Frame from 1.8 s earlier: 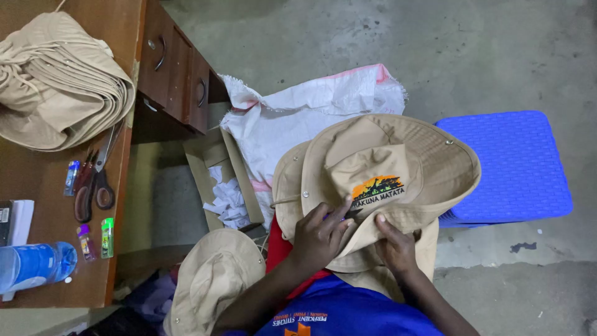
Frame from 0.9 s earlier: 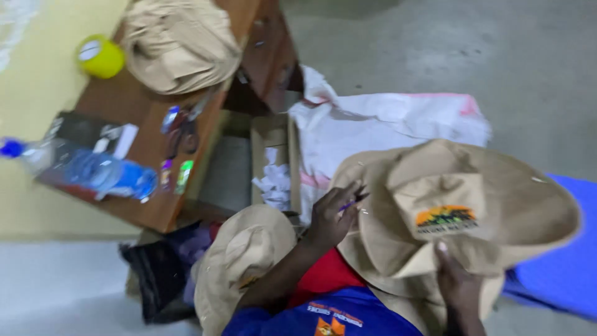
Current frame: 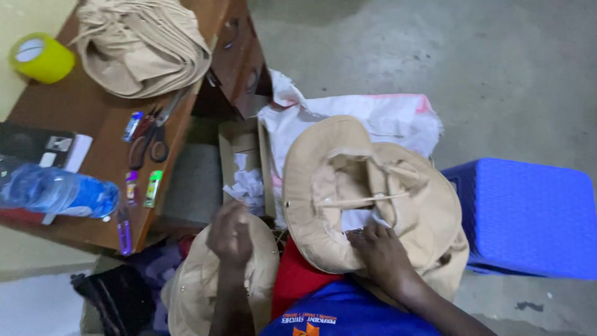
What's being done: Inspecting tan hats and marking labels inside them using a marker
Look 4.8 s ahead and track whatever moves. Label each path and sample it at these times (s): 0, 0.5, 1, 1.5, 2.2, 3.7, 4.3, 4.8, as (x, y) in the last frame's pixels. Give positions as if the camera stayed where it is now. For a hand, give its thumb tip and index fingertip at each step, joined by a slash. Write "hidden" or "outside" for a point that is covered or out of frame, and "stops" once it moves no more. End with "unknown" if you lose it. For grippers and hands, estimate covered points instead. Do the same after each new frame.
tan embroidered safari hat: (341, 194) (358, 198) (365, 209) (368, 214) (368, 214) (394, 194) (377, 195) (376, 189)
white embroidery backing paper: (362, 220) (383, 222) (402, 219) (404, 221) (401, 219) (425, 224) (382, 234) (436, 223)
left hand: (238, 226)/(246, 213) (373, 227)/(375, 227) (402, 255)/(400, 237) (383, 253)/(379, 243) (366, 221)/(367, 223) (366, 258)/(363, 264) (371, 236)/(368, 224) (372, 212)/(362, 213)
right hand: (365, 266)/(352, 233) (389, 241)/(396, 209) (416, 213)/(425, 219) (432, 207)/(434, 220) (415, 219)/(411, 199) (447, 199)/(441, 217) (386, 220)/(385, 213) (453, 208)/(449, 208)

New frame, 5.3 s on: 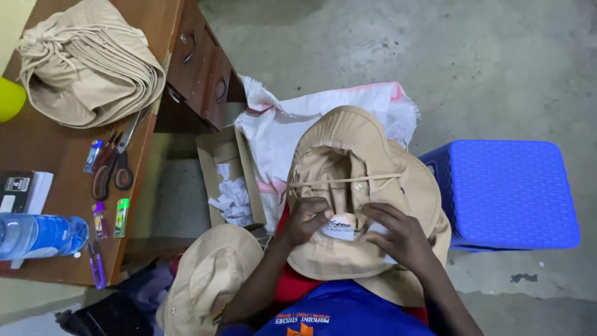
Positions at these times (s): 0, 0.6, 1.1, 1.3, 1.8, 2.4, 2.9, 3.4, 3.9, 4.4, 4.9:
tan embroidered safari hat: (345, 191) (343, 195) (343, 189) (341, 189) (335, 209) (363, 219) (352, 204) (354, 198) (349, 205) (356, 209) (361, 198)
white embroidery backing paper: (379, 233) (377, 246) (386, 251) (400, 219) (397, 225) (411, 241) (409, 239) (407, 236) (405, 234) (410, 232) (415, 230)
left hand: (336, 209)/(325, 221) (358, 235)/(352, 227) (343, 218)/(348, 215) (343, 226)/(342, 224) (340, 241)/(335, 252) (335, 258)/(329, 257) (345, 241)/(349, 231) (355, 241)/(355, 236) (356, 261)/(342, 258) (360, 267)/(340, 258) (336, 234)/(348, 222)
right hand: (360, 235)/(354, 211) (353, 204)/(353, 209) (354, 223)/(349, 215) (347, 222)/(346, 213) (361, 244)/(362, 245) (410, 237)/(399, 229) (373, 239)/(362, 233) (356, 240)/(350, 223) (357, 257)/(358, 255) (369, 257)/(356, 245) (374, 239)/(363, 229)

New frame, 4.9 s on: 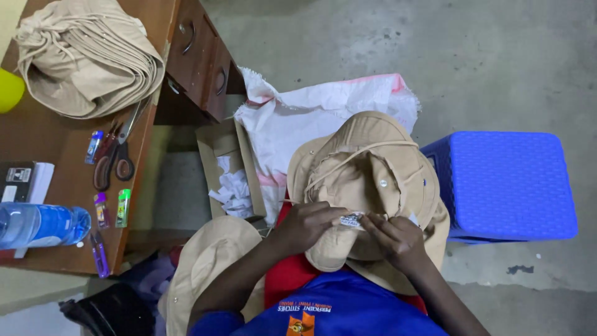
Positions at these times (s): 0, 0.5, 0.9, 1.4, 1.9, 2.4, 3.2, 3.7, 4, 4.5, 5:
tan embroidered safari hat: (359, 189) (358, 190) (356, 191) (352, 206) (349, 212) (340, 213) (336, 213) (339, 214) (344, 214) (340, 212) (325, 209)
white embroidery backing paper: (412, 220) (408, 227) (406, 232) hidden hidden hidden (418, 239) hidden hidden hidden (379, 261)
left hand: (335, 225)/(347, 213) (357, 233)/(356, 232) (346, 238)/(340, 233) (368, 252)/(350, 252) (348, 247)/(338, 249) (370, 260)/(349, 253) (334, 242)/(339, 240) (344, 242)/(348, 239) (338, 240)/(338, 236) (342, 236)/(335, 239) (357, 246)/(349, 245)
right hand: (372, 230)/(361, 220) (362, 233)/(354, 212) (355, 236)/(350, 230) (366, 244)/(358, 237) (353, 243)/(372, 248) (377, 250)/(358, 243) (352, 251)/(356, 243) (351, 249)/(357, 248) (345, 249)/(357, 246) (354, 243)/(355, 240) (360, 244)/(357, 244)

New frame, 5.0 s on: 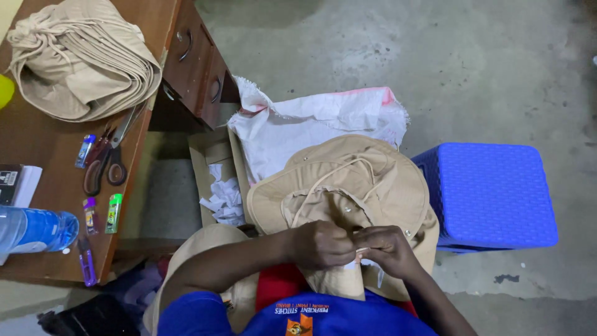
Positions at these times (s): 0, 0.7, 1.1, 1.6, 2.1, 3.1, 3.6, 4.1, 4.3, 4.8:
tan embroidered safari hat: (322, 219) (336, 230) (337, 229) (335, 231) (324, 232) (299, 231) (195, 332) (171, 292) stops
white embroidery backing paper: (375, 271) hidden hidden hidden hidden (378, 259) (360, 265) (317, 246) (319, 246) (216, 190)
left hand: (354, 257)/(345, 255) (327, 252)/(334, 252) (322, 252)/(321, 253) (332, 257)/(328, 257) (343, 264)/(333, 262) (266, 243)/(270, 241) outside (304, 219)/(310, 223) (311, 210)/(313, 212) (229, 168)/(231, 176)
right hand: (357, 254)/(353, 254) (343, 260)/(344, 254) (343, 264)/(336, 255) (346, 263)/(343, 259) (346, 264)/(351, 264) (351, 240)/(349, 238) (326, 250)/(322, 249) (306, 214)/(303, 218) (293, 206)/(290, 200) (278, 193)/(280, 173)

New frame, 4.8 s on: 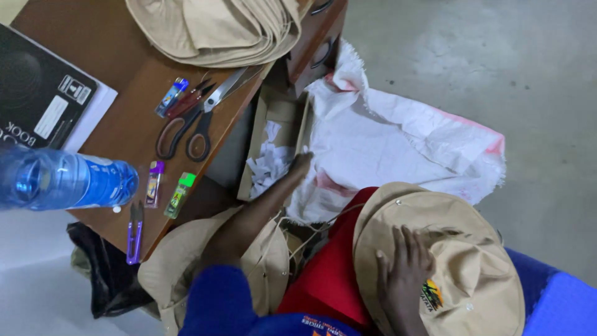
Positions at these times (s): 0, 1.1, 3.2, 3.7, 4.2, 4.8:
tan embroidered safari hat: (446, 266) (449, 270) (457, 290) (458, 277) (464, 285) (439, 282)
purple thread snips: (134, 234) (134, 234) (134, 234) (134, 234) (157, 205) (390, 315)
left hand: (313, 152)/(312, 162) (505, 269)/(494, 252) outside outside (167, 220)/(160, 219) (387, 317)/(395, 281)
right hand: (381, 252)/(396, 230) (396, 335)/(414, 310) unknown

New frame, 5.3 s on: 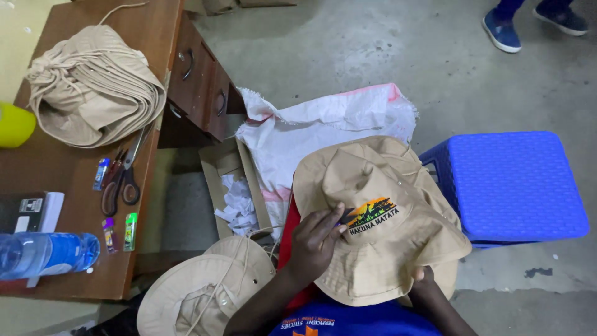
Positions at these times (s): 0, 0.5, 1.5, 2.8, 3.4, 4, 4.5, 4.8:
purple thread snips: (341, 222) (338, 219) (346, 230) (343, 227) (343, 223) (350, 226) stops
left hand: (344, 225)/(341, 205) (332, 222)/(338, 205) (349, 234)/(346, 212) (354, 238)/(366, 226) (351, 231)/(367, 230) (361, 234)/(372, 227) (360, 238)/(371, 221) (363, 241)/(372, 224)
right hand: (441, 320)/(427, 304) (411, 259)/(412, 274) (423, 265)/(388, 245) (404, 237)/(412, 205) (405, 239)/(408, 207) (408, 236)/(408, 211) (400, 244)/(396, 211) (401, 244)/(401, 211)

